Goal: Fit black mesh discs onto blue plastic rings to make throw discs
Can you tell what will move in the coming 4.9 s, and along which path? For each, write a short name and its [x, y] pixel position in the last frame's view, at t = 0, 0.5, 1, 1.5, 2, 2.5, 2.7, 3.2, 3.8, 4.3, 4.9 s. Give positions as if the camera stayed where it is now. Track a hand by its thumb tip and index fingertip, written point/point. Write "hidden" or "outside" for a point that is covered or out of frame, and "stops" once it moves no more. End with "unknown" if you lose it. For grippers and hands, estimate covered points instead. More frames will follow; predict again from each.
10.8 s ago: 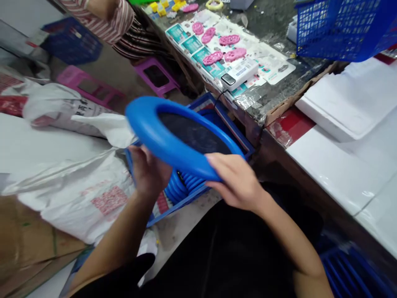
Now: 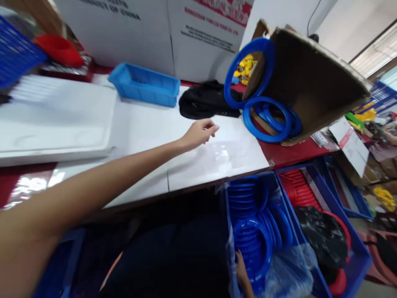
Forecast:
blue plastic ring: [251, 250] [268, 224] [189, 170] [179, 167] [181, 168] [192, 160] [192, 158] [178, 155] [182, 158] stops
black mesh disc with white logo: hidden hidden hidden hidden [220, 108] [199, 137] [194, 144] [184, 151] [178, 155] [186, 156] [186, 155]
left hand: [219, 130]/[216, 135] [193, 119]/[192, 126] [182, 132]/[183, 123] [174, 124]/[179, 120] [151, 144]/[164, 121] [167, 139]/[159, 119] [159, 139]/[162, 118] [183, 138]/[191, 120] [182, 162]/[190, 154] [188, 168]/[193, 145] [191, 172]/[194, 143]
right hand: [228, 251]/[234, 256] [256, 210]/[254, 212] [157, 190]/[161, 188] [214, 108]/[213, 109] [230, 95]/[229, 93] [207, 115]/[206, 120] [199, 126]/[202, 129] [188, 124]/[190, 126] [193, 127]/[191, 128] [194, 137]/[193, 131] [196, 133]/[194, 131]

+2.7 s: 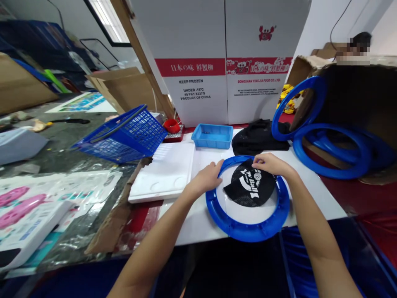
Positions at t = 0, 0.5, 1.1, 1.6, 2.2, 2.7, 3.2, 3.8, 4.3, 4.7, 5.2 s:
black mesh disc with white logo: [249, 184] [244, 195] [237, 196] [242, 195] [242, 195] [241, 194] [241, 196] [240, 193] stops
left hand: [221, 179]/[222, 160] [244, 185]/[248, 164] [241, 204]/[247, 195] [246, 210]/[247, 184] [248, 216]/[248, 182] [240, 167]/[241, 165] [239, 166]/[240, 163] [235, 162]/[238, 162] [234, 161]/[238, 162] stops
right hand: [253, 166]/[255, 168] [247, 170]/[247, 170] [248, 167]/[246, 168] [248, 175]/[247, 170] [250, 171]/[247, 169] [245, 166]/[242, 168] [243, 165]/[244, 166] [243, 162]/[240, 163] [246, 161]/[238, 162] stops

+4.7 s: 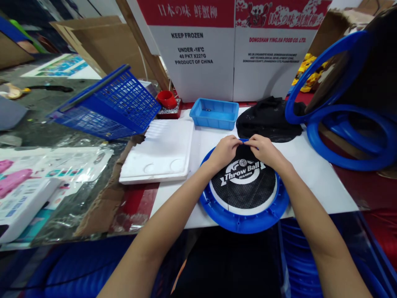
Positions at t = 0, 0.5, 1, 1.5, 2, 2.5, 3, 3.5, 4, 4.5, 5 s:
black mesh disc with white logo: [243, 177] [242, 177] [243, 176] [244, 175] [241, 179] [240, 177] [240, 176] [240, 181] stops
left hand: [237, 144]/[245, 145] [235, 145]/[243, 146] [234, 147]/[241, 146] [250, 202]/[250, 192] [234, 200]/[240, 198] [244, 208]/[243, 205] [243, 201]/[241, 203] [241, 202]/[243, 202] [240, 222]/[242, 225] stops
right hand: [251, 145]/[241, 145] [252, 145]/[241, 146] [252, 146]/[241, 145] [251, 145]/[242, 146] [244, 206]/[236, 198] [249, 202]/[243, 203] [248, 194]/[246, 201] [245, 209]/[242, 202] [250, 224]/[246, 227] [250, 225]/[247, 229] [250, 225]/[247, 230]

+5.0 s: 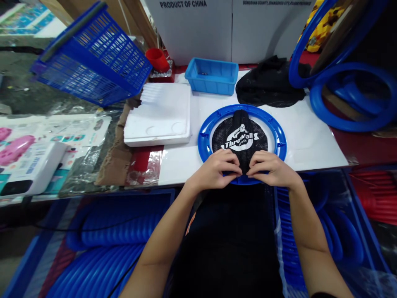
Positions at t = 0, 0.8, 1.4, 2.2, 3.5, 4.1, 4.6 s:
blue plastic ring: [243, 145] [243, 145] [243, 171] [240, 176] [239, 176] [244, 165] [253, 149]
black mesh disc with white logo: [240, 142] [240, 141] [241, 160] [238, 158] [238, 157] [241, 152] [250, 143]
left hand: [240, 173]/[243, 176] [240, 169]/[241, 172] [241, 145]/[237, 141] [241, 131]/[238, 130] [235, 125]/[235, 128] [229, 126]/[228, 121] [231, 148]/[213, 151]
right hand: [250, 175]/[247, 179] [248, 175]/[246, 181] [244, 138]/[244, 135] [245, 126]/[245, 127] [246, 126]/[237, 129] [259, 116]/[255, 116] [271, 125]/[265, 123]

